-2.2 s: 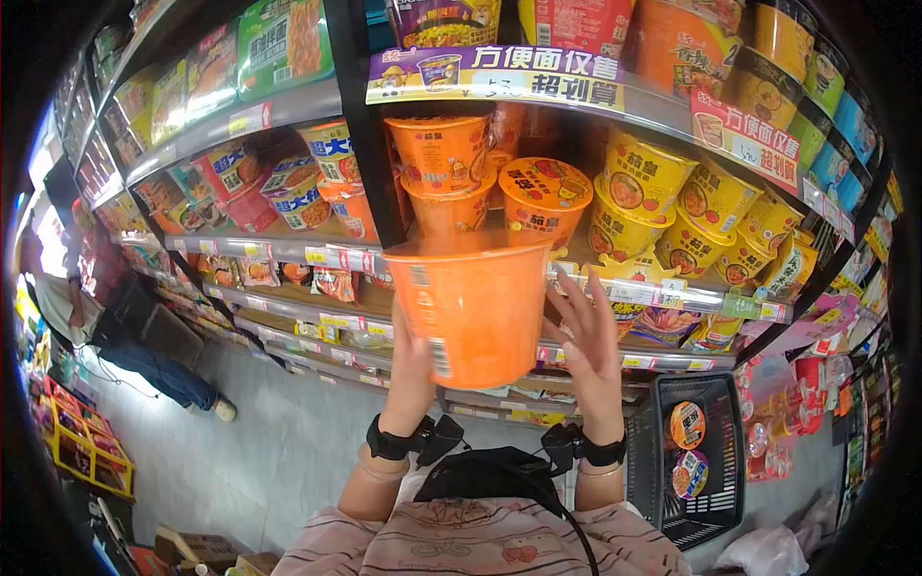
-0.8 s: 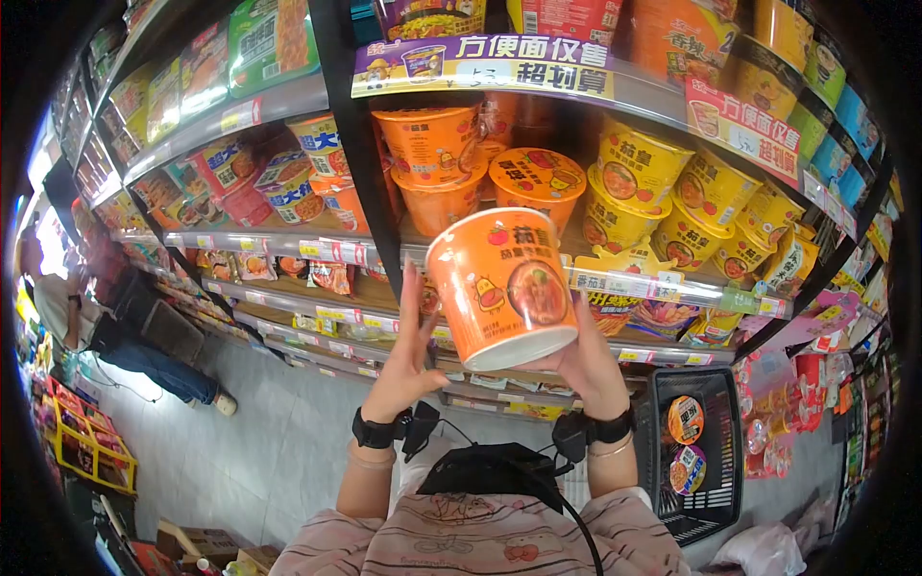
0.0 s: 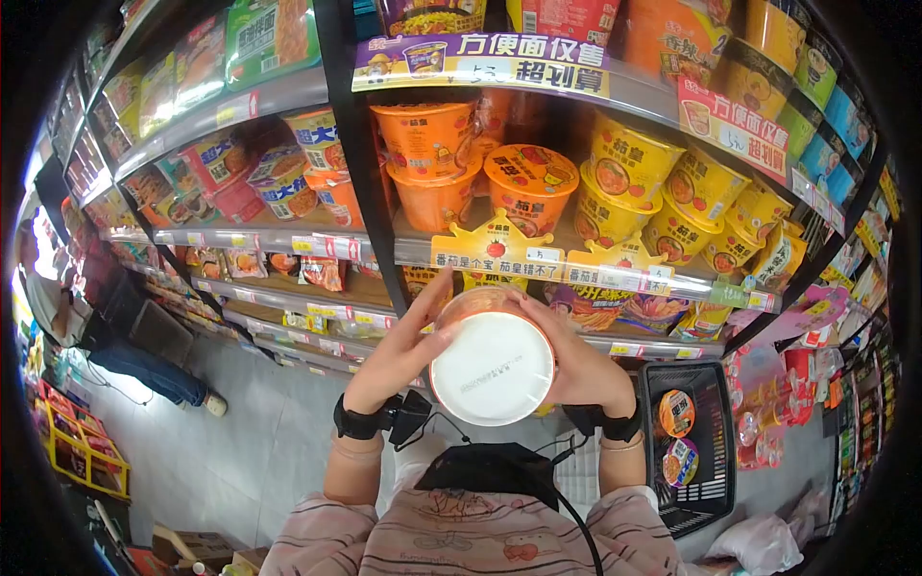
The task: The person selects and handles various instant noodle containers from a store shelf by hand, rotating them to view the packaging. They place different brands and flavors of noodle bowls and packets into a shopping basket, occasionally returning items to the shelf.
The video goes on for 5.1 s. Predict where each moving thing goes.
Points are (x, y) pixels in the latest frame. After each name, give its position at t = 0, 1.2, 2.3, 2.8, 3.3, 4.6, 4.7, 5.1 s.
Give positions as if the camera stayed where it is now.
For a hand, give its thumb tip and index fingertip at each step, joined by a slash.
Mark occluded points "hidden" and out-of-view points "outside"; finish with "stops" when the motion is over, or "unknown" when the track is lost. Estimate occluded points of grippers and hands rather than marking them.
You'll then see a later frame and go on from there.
orange tomato beef noodle bowl: (491, 357) (476, 341) (534, 147) stops
purple pickled cabbage noodle bowl: (680, 462) (680, 462) (680, 462) (680, 462) (680, 462) (720, 451) (743, 442) (741, 434)
left hand: (452, 337)/(439, 271) (455, 394)/(421, 289) (531, 177)/(499, 114) (530, 156)/(489, 115) (565, 329)/(574, 313) (695, 447)/(706, 430) (714, 449)/(733, 414) (708, 486)/(731, 400)
right hand: (520, 401)/(524, 295) (480, 412)/(520, 284) (547, 182)/(594, 133) (549, 171)/(586, 145) (660, 466)/(669, 454) (701, 474)/(709, 471) (713, 473)/(732, 466) (686, 492)/(706, 454)

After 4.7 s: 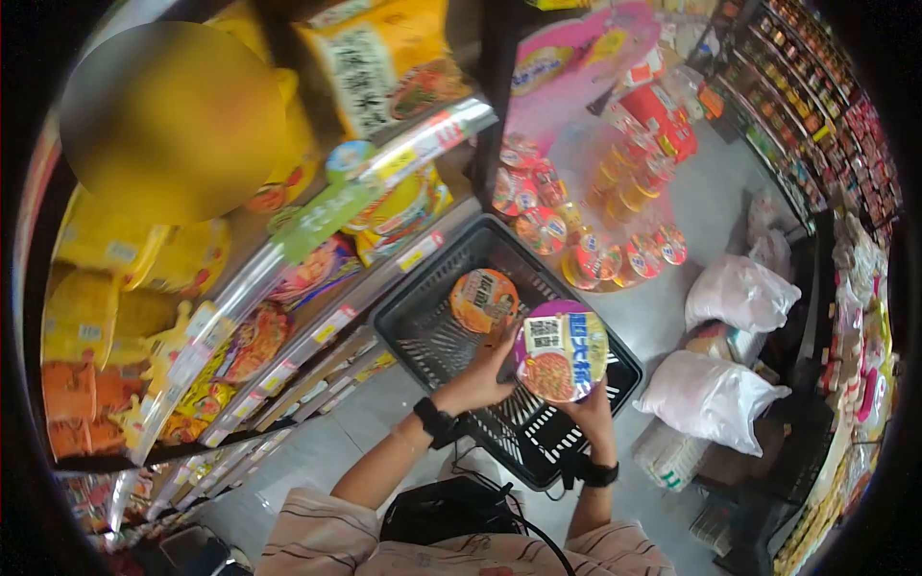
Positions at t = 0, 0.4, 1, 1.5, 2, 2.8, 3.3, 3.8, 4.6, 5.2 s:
purple pickled cabbage noodle bowl: (560, 353) (357, 567) outside outside outside hidden hidden outside stops
left hand: (516, 386)/(517, 321) outside/(265, 566) outside outside outside unknown
right hand: (550, 398)/(585, 359) (428, 548)/(431, 490) outside outside outside outside/(141, 571) outside/(129, 560) outside/(152, 566) outside/(140, 560) unknown

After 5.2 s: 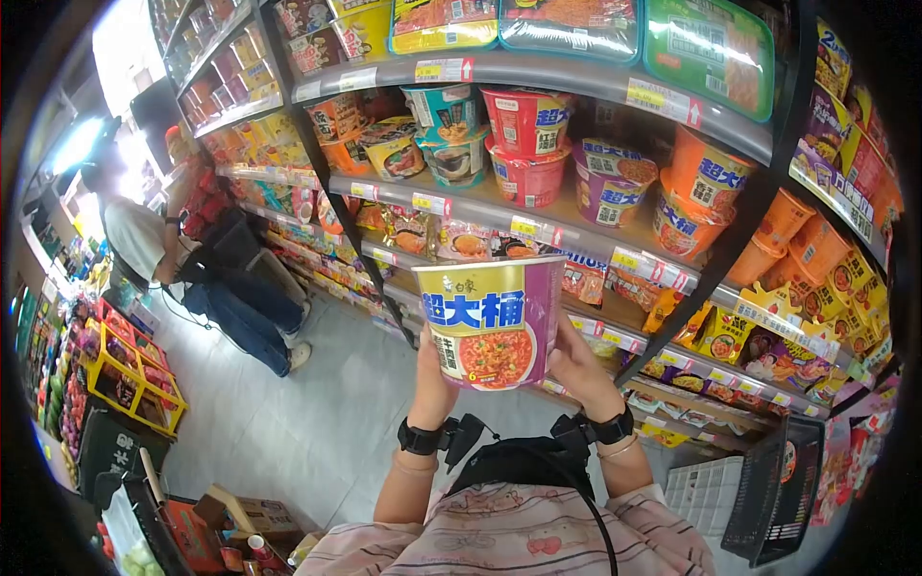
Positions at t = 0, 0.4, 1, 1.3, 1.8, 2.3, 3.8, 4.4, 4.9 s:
purple pickled cabbage noodle bowl: (491, 323) (509, 306) (497, 313) (515, 341) (516, 329) (538, 357) (623, 160) (623, 143) (622, 143)
left hand: (431, 335)/(444, 309) (472, 387)/(447, 304) (443, 319)/(404, 242) (448, 326)/(421, 240) (513, 396)/(463, 282) (516, 409)/(485, 306) (613, 222)/(573, 143) (615, 166)/(583, 115) (617, 155)/(579, 120)
right hand: (549, 355)/(542, 296) (590, 325)/(547, 300) (557, 341)/(579, 274) (543, 389)/(552, 283) (523, 388)/(576, 292) (555, 415)/(582, 296) (632, 223)/(674, 174) (635, 167)/(661, 141) (634, 154)/(661, 136)

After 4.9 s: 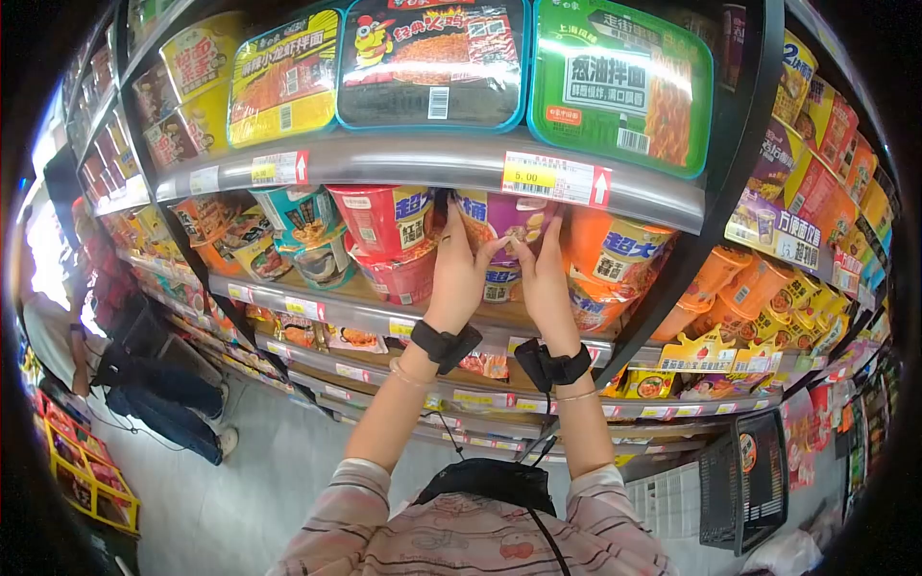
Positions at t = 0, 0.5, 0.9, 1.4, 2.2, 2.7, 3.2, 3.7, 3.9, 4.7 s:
orange banmian spicy beef noodle bowl: (755, 461) (755, 461) (755, 461) (755, 461) (755, 461) (755, 448) (745, 452) (810, 425) (806, 432) outside
left hand: (499, 242)/(450, 203) (494, 248)/(446, 211) (490, 255)/(447, 214) (495, 268)/(455, 229) (665, 459)/(663, 452) (768, 440)/(765, 434) (744, 454)/(736, 444) (798, 452)/(805, 419) (787, 483)/(794, 450) outside
right hand: (520, 240)/(555, 207) (519, 252)/(561, 222) (521, 262)/(566, 225) (527, 291)/(567, 247) (758, 501)/(763, 482) (745, 479)/(752, 470) (742, 467)/(750, 462) (793, 459)/(814, 436) (796, 467)/(813, 428) outside

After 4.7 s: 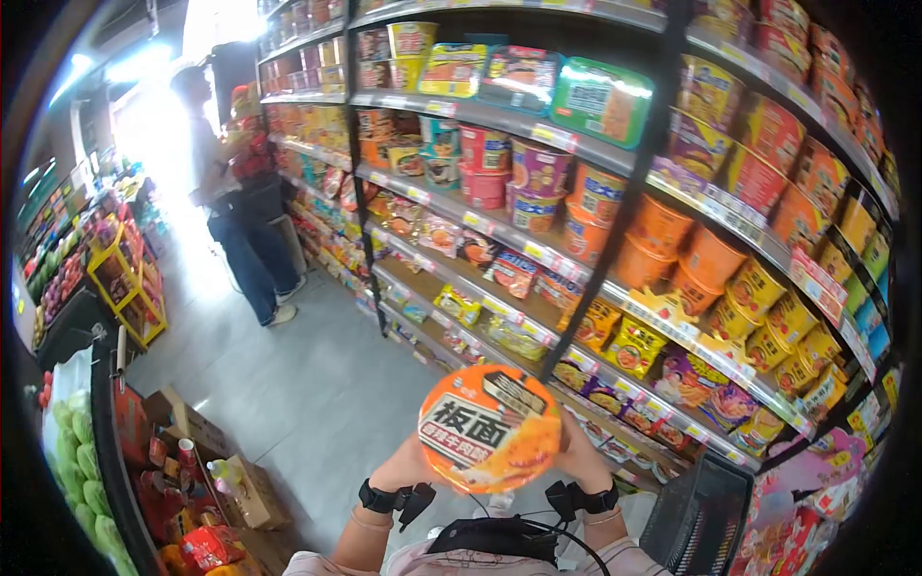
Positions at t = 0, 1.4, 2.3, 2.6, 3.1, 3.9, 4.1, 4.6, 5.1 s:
orange banmian spicy beef noodle bowl: (490, 429) (364, 218) (338, 199) (343, 204) (347, 207) (336, 190) (331, 201) (332, 197) (348, 191)
left hand: (464, 489)/(460, 418) (342, 221)/(341, 203) (313, 207)/(320, 188) (319, 191)/(327, 184) (318, 190)/(335, 190) (313, 192)/(320, 179) (308, 194)/(322, 189) (312, 190)/(326, 188) (318, 196)/(325, 174)
right hand: (528, 468)/(539, 397) (369, 233)/(390, 200) (331, 212)/(360, 185) (350, 193)/(368, 194) (354, 203)/(369, 202) (330, 200)/(352, 180) (317, 210)/(348, 186) (324, 192)/(354, 178) (356, 195)/(360, 199)

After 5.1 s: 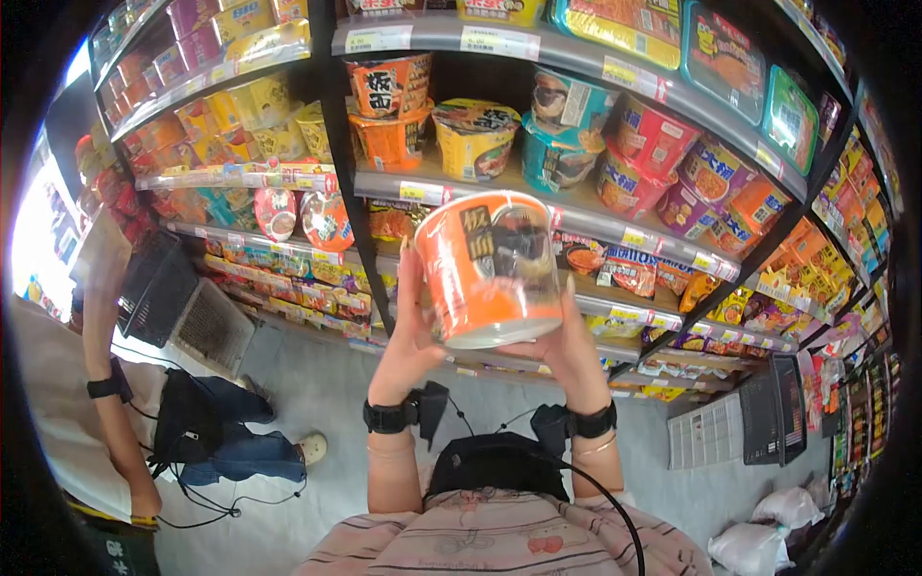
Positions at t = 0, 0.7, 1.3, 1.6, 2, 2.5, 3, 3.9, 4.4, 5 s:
orange banmian spicy beef noodle bowl: (490, 271) (478, 327) (476, 285) (483, 322) (495, 327) (503, 313) (502, 315) (476, 89) stops
left hand: (470, 329)/(403, 247) (423, 345)/(402, 250) (490, 361)/(412, 256) (469, 367)/(427, 266) (475, 393)/(438, 274) (478, 397)/(438, 263) (428, 317)/(426, 275) (466, 150)/(428, 104) (463, 116)/(431, 77) (450, 134)/(432, 92)
right hand: (561, 289)/(526, 280) (537, 366)/(534, 268) (492, 361)/(539, 258) (511, 381)/(542, 261) (518, 392)/(545, 263) (519, 395)/(550, 264) (536, 366)/(532, 336) (496, 144)/(534, 97) (491, 118)/(531, 86) (490, 135)/(514, 100)

